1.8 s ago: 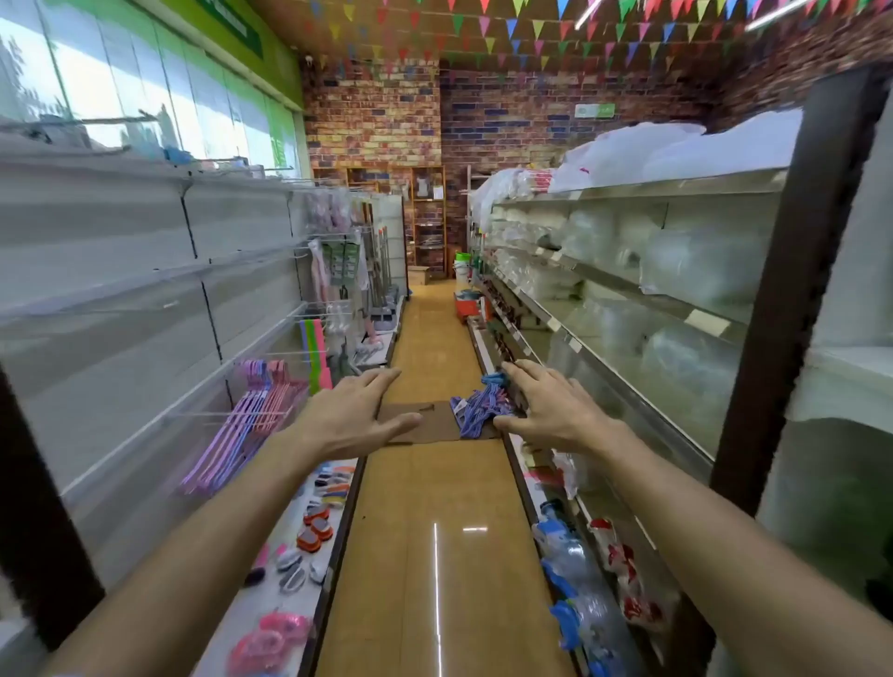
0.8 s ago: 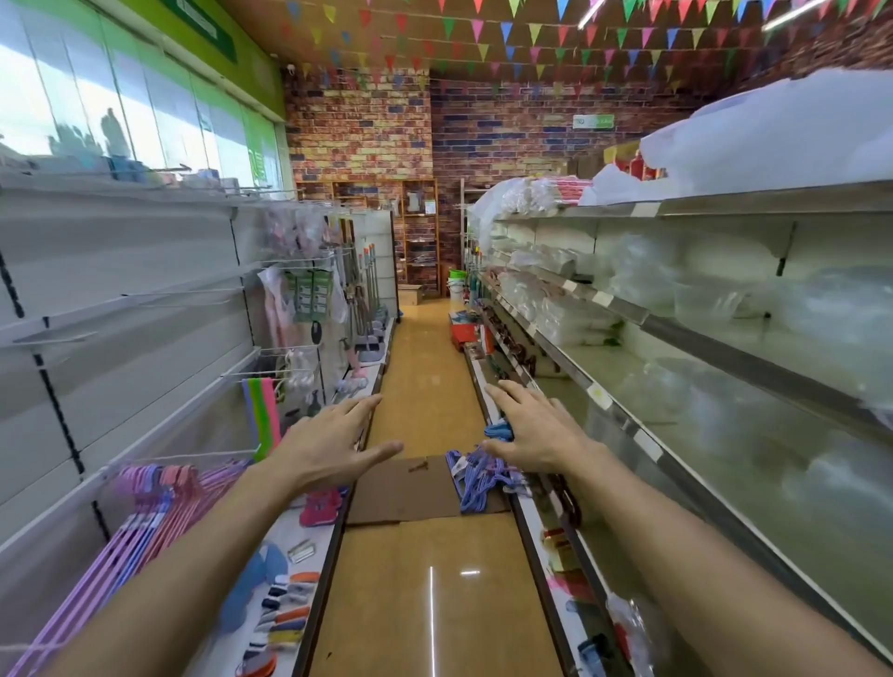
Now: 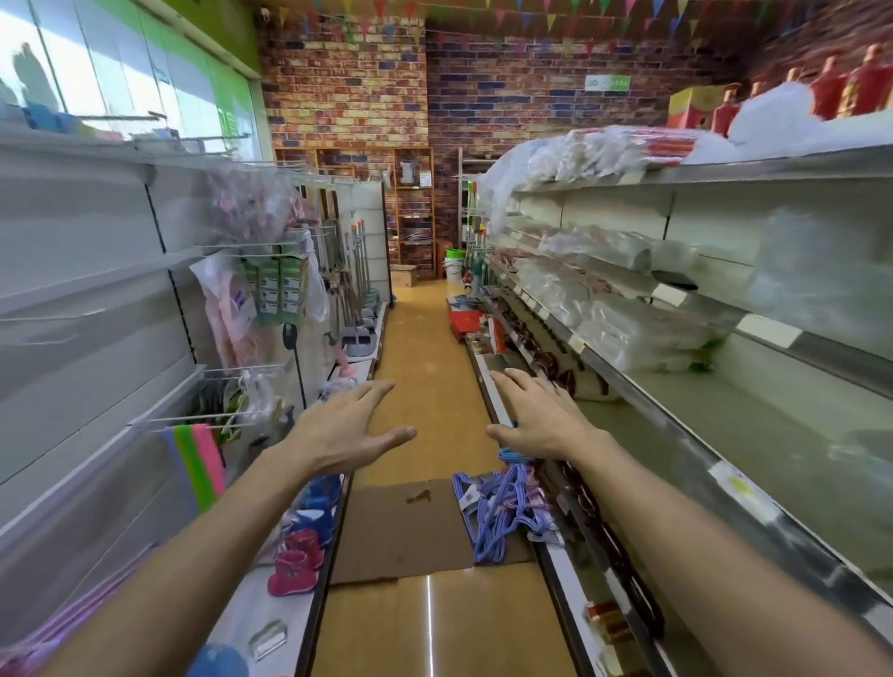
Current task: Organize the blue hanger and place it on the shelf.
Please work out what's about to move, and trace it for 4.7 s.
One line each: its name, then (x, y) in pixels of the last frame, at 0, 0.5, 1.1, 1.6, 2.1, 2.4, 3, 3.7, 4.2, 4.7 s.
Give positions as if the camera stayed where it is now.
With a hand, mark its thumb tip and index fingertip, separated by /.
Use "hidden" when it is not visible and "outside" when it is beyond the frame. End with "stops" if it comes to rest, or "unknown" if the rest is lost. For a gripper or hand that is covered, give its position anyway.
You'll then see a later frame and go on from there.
left hand: (417, 425)/(397, 372) (416, 349)/(405, 322) (408, 299)/(397, 283) (397, 293)/(388, 280) (397, 307)/(392, 296) (412, 349)/(405, 337) (421, 443)/(414, 430) (439, 484)/(435, 472) (479, 493)/(478, 485) (493, 511)/(493, 502)
right hand: (486, 425)/(493, 367) (459, 353)/(468, 320) (439, 303)/(444, 281) (424, 300)/(430, 281) (422, 315)/(429, 299) (431, 352)/(438, 335) (443, 442)/(448, 424) (466, 478)/(473, 465) (513, 494)/(523, 487) (516, 504)/(524, 498)

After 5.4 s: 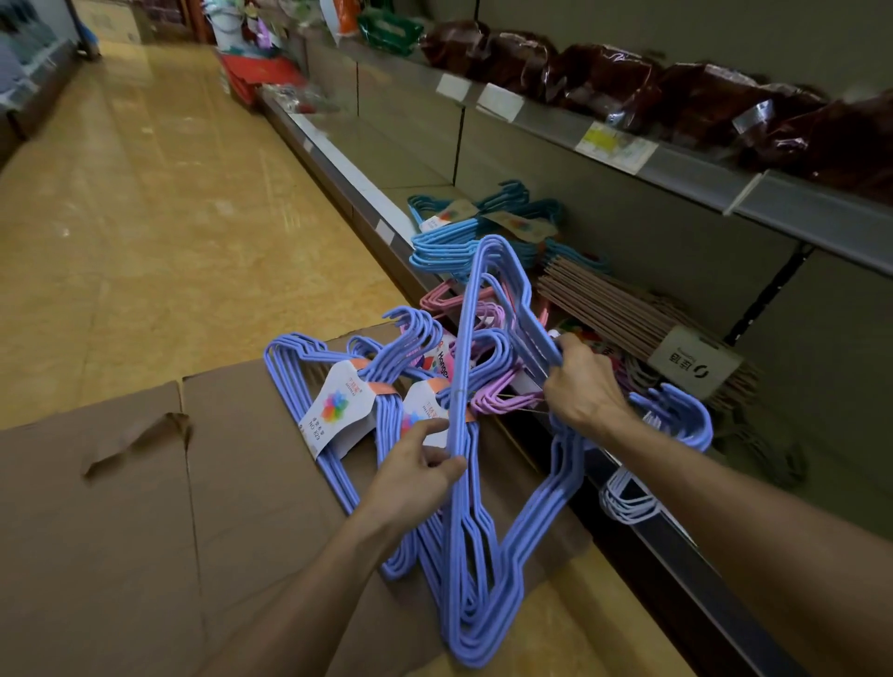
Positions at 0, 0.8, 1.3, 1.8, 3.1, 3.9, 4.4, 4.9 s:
bunch of unlabeled blue hangers: (511, 447) (503, 484) (522, 522) (530, 499) hidden hidden outside hidden
left hand: (462, 455)/(450, 420) (452, 444)/(415, 445) (459, 518)/(471, 528) (471, 526)/(488, 542) outside outside outside outside
right hand: (546, 369)/(548, 355) (529, 350)/(513, 343) (467, 409)/(466, 390) (496, 427)/(484, 404) outside (112, 289)/(144, 296) (48, 290)/(74, 322) outside

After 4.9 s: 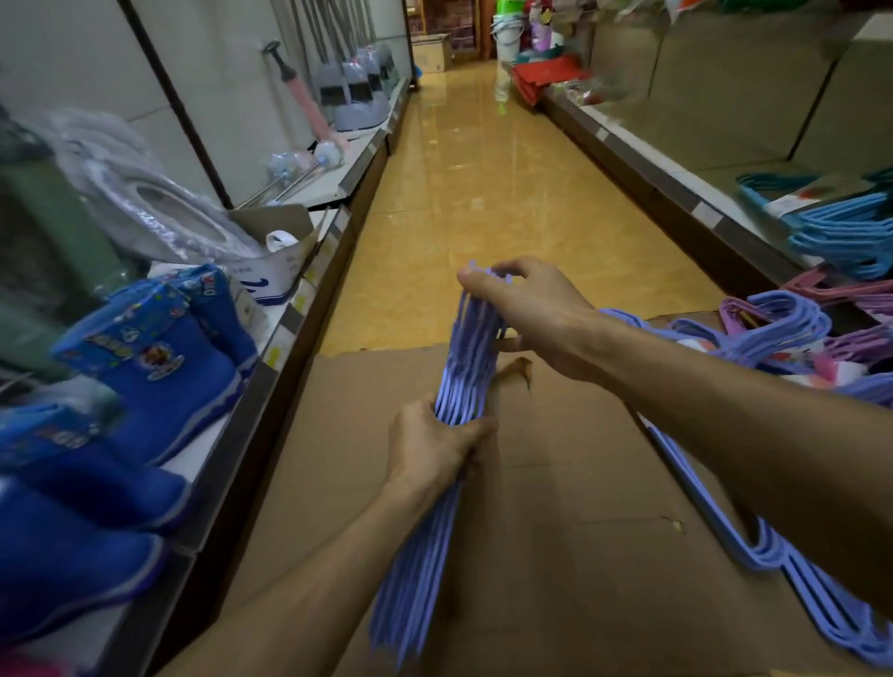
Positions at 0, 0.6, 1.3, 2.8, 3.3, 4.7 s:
bunch of unlabeled blue hangers: (446, 440) (290, 480) (282, 489) (254, 496) stops
labeled bundle of blue hangers: (712, 440) (712, 440) (712, 440) (690, 407) (679, 397) (509, 381)
left hand: (494, 421)/(473, 419) (321, 438)/(309, 436) (286, 449)/(231, 429) (609, 397)/(617, 398) (600, 389)/(603, 394) (531, 233)/(532, 231)
right hand: (458, 265)/(483, 274) (414, 478)/(421, 454) (413, 526)/(417, 509) (738, 497)/(768, 492) (722, 484)/(715, 489) (496, 437)/(511, 425)

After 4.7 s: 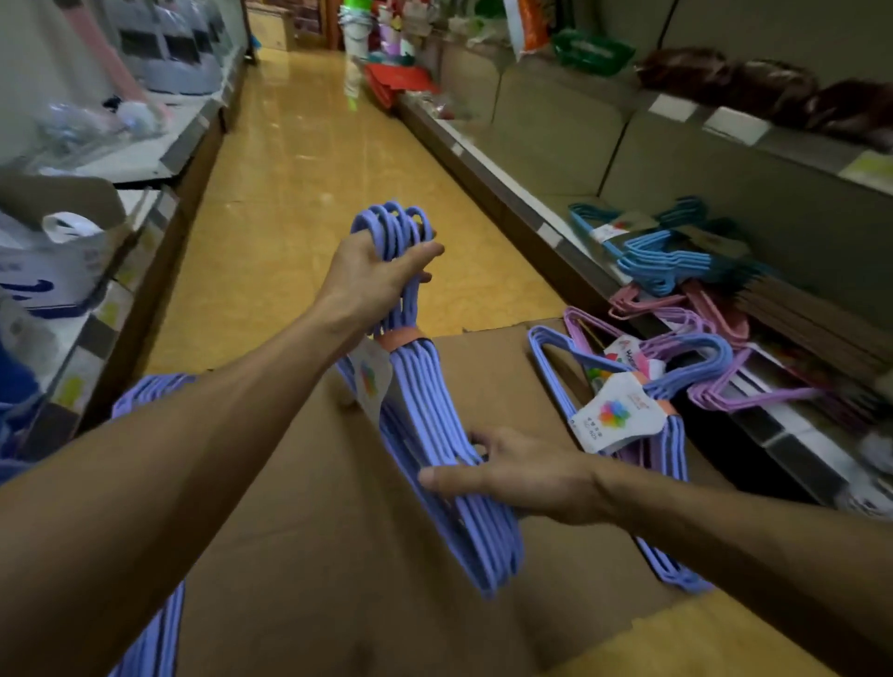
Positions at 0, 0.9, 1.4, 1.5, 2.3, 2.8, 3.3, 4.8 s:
labeled bundle of blue hangers: (416, 405) (273, 500) (167, 537) (151, 546) (129, 550) stops
labeled bundle of blue hangers: (631, 433) (631, 433) (631, 433) (631, 433) (631, 433) (631, 433) (615, 440) (434, 450)
left hand: (436, 248)/(433, 245) (245, 341)/(248, 337) (94, 429)/(70, 350) (92, 416)/(45, 369) (262, 292)/(257, 297) (528, 301)/(530, 314) (606, 324)/(607, 331) (487, 281)/(491, 292)
right hand: (417, 474)/(423, 454) (242, 501)/(229, 488) (116, 540)/(146, 517) (103, 537)/(136, 520) (253, 548)/(263, 534) (510, 442)/(502, 445) (657, 447)/(703, 440) (440, 440)/(434, 434)

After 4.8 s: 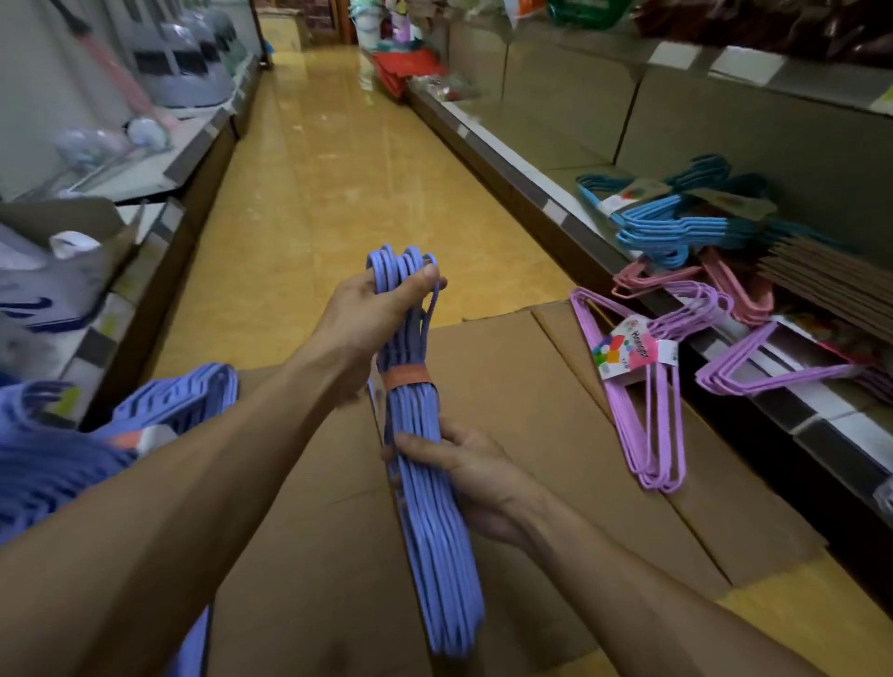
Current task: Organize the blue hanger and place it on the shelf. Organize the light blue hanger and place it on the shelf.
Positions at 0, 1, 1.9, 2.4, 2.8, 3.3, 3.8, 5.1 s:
labeled bundle of blue hangers: (419, 447) (206, 513) (196, 475) stops
labeled bundle of light blue hangers: (694, 223) (694, 223) (694, 223) (694, 223) (694, 223) (694, 223) (699, 223) (703, 194)
left hand: (432, 269)/(441, 280) (133, 363)/(114, 329) (157, 286)/(157, 278) (437, 213)/(444, 203) (597, 243)/(607, 232) (768, 250)/(778, 240) (682, 240)/(692, 231) (700, 172)/(682, 157)
right hand: (390, 441)/(392, 434) (152, 538)/(167, 505) (258, 463)/(289, 449) (495, 400)/(493, 387) (663, 370)/(647, 368) (801, 350)/(788, 352) (766, 228)/(761, 212) (823, 204)/(818, 204)

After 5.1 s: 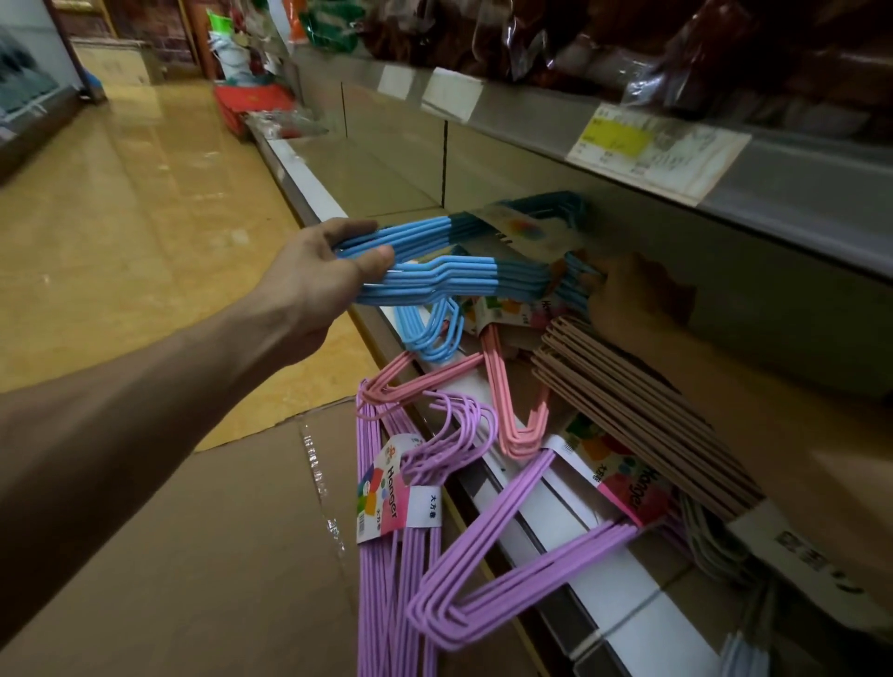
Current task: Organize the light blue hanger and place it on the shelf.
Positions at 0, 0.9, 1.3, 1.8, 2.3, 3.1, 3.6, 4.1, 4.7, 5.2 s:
labeled bundle of light blue hangers: (467, 261) (164, 378) (38, 482) (51, 414) (115, 500) outside outside outside outside outside
left hand: (392, 252)/(380, 225) outside outside unknown
right hand: (592, 276)/(592, 272) (234, 294)/(227, 284) outside outside outside outside unknown

